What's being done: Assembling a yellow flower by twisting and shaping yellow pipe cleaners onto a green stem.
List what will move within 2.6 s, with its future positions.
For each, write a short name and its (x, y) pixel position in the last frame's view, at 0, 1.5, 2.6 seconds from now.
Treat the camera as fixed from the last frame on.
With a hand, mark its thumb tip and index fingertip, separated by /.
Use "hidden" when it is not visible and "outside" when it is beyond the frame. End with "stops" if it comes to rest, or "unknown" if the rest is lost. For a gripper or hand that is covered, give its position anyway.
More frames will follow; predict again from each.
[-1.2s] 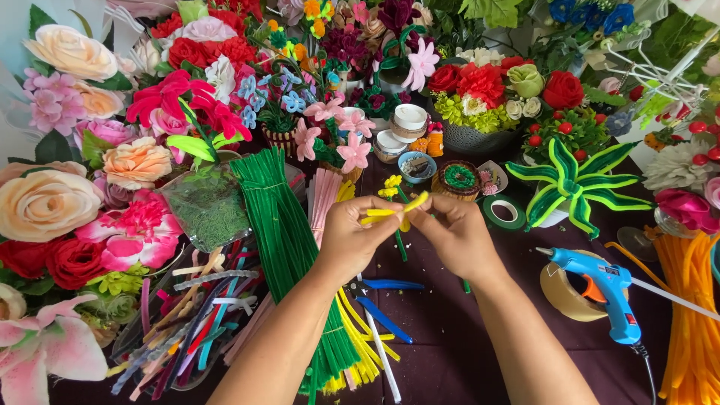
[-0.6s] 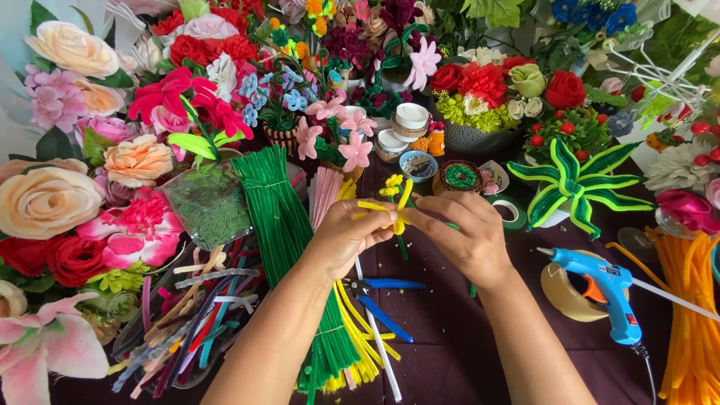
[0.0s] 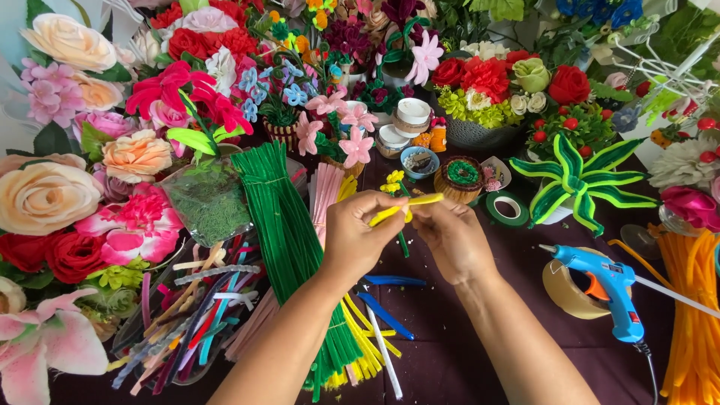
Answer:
yellow pipe cleaner petals: (405, 207) (389, 212) (400, 199)
green pipe cleaner stem: (406, 194) (416, 189) (361, 146)
left hand: (408, 212)/(409, 197) (392, 225)/(405, 209) (392, 199)/(402, 191)
right hand: (414, 207)/(410, 209) (416, 196)/(409, 186) (418, 213)/(411, 214)

